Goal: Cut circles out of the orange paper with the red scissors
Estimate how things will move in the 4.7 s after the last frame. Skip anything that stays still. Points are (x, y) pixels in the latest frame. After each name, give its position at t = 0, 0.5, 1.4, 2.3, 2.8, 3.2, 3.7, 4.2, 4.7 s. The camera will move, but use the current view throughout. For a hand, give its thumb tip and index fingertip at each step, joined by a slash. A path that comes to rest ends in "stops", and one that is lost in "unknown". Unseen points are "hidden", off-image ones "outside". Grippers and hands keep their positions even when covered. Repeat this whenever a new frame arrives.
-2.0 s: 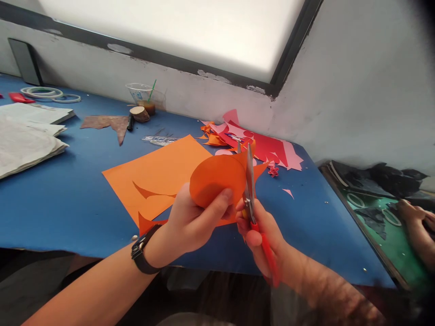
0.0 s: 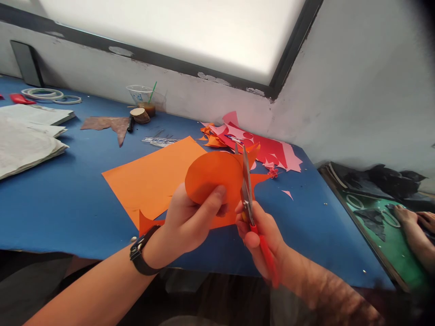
orange paper circle: (213, 177) (212, 177) (209, 173) (210, 174) (207, 173) (205, 172) (203, 172) (203, 180) (210, 184)
left hand: (224, 189)/(223, 208) (220, 185)/(221, 207) (219, 180)/(217, 205) (218, 183)/(217, 206) (217, 177)/(214, 205) (215, 178)/(214, 203) (220, 177)/(218, 204) (225, 180)/(219, 206) (233, 186)/(222, 212)

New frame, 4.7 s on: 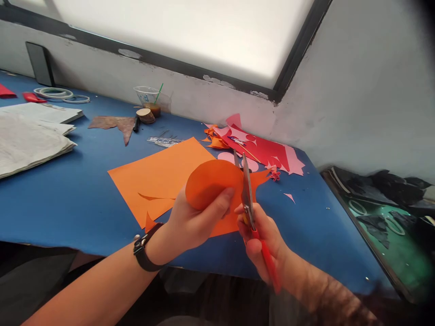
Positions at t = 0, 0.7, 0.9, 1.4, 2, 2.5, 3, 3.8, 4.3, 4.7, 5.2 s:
left hand: (237, 187)/(225, 213) (232, 189)/(225, 214) (229, 190)/(225, 212) (234, 187)/(226, 213) (235, 185)/(224, 210) (237, 183)/(223, 208) (234, 193)/(221, 209) (233, 190)/(221, 209) (234, 189)/(223, 204) (228, 181)/(222, 204) (227, 181)/(220, 205)
right hand: (240, 249)/(230, 217) (242, 247)/(230, 217) (242, 246)/(230, 216) (244, 244)/(230, 217) (242, 242)/(230, 215) (241, 237)/(231, 216) (242, 234)/(232, 215) stops

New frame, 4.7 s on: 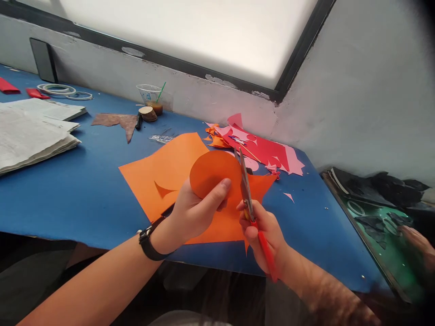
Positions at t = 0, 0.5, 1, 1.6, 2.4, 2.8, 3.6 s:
left hand: (230, 178)/(223, 199) (229, 178)/(222, 201) (224, 181)/(219, 199) (222, 176)/(217, 199) (221, 175)/(216, 198) (221, 175)/(217, 198) (224, 177)/(217, 196)

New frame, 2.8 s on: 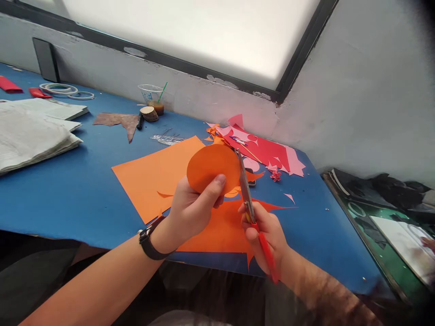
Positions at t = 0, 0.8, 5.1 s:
red and yellow scissors: (253, 219) (252, 219) (308, 243)
orange paper sheet with cut-outs: (222, 228) (222, 228) (210, 261)
gray smartphone: (251, 183) hidden (240, 163)
right hand: (241, 228)/(234, 216) (242, 229)/(236, 217) (248, 177)/(251, 161)

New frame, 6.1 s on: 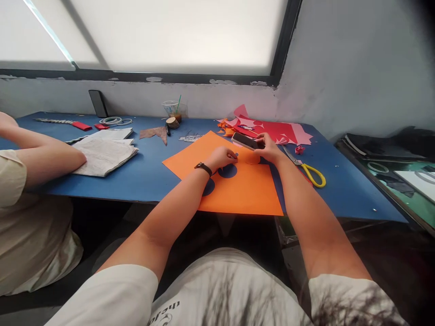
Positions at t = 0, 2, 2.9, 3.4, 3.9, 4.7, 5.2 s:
orange paper circle: (247, 157) (245, 155) (242, 155) (241, 155) (242, 154) (242, 152) (240, 150)
gray smartphone: (247, 141) (222, 148) (217, 151) (213, 153) (208, 155) stops
left hand: (239, 160)/(237, 159) (229, 156)/(217, 149) (235, 162)/(227, 151) (238, 162)/(234, 160) (239, 163)/(235, 162) (239, 159)/(238, 152) (234, 156)/(237, 146)
right hand: (254, 154)/(257, 140) (239, 163)/(244, 146) (240, 164)/(240, 150) (238, 162)/(240, 149) (236, 164)/(238, 149) (248, 160)/(236, 149) (248, 156)/(242, 141)

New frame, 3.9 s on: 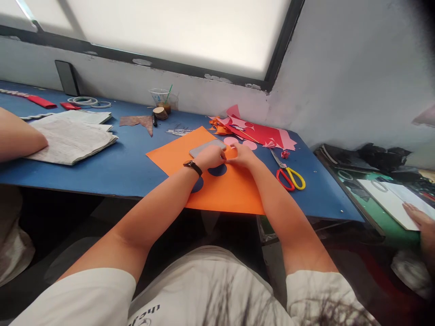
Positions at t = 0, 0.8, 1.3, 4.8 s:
orange paper circle: (231, 153) (232, 151) (230, 149) (221, 143)
left hand: (228, 161)/(224, 160) (228, 157)/(228, 150) (223, 154)/(227, 144) (225, 145)/(221, 139)
right hand: (225, 162)/(228, 147) (237, 160)/(226, 148) (238, 155)/(233, 140) (229, 168)/(230, 154)

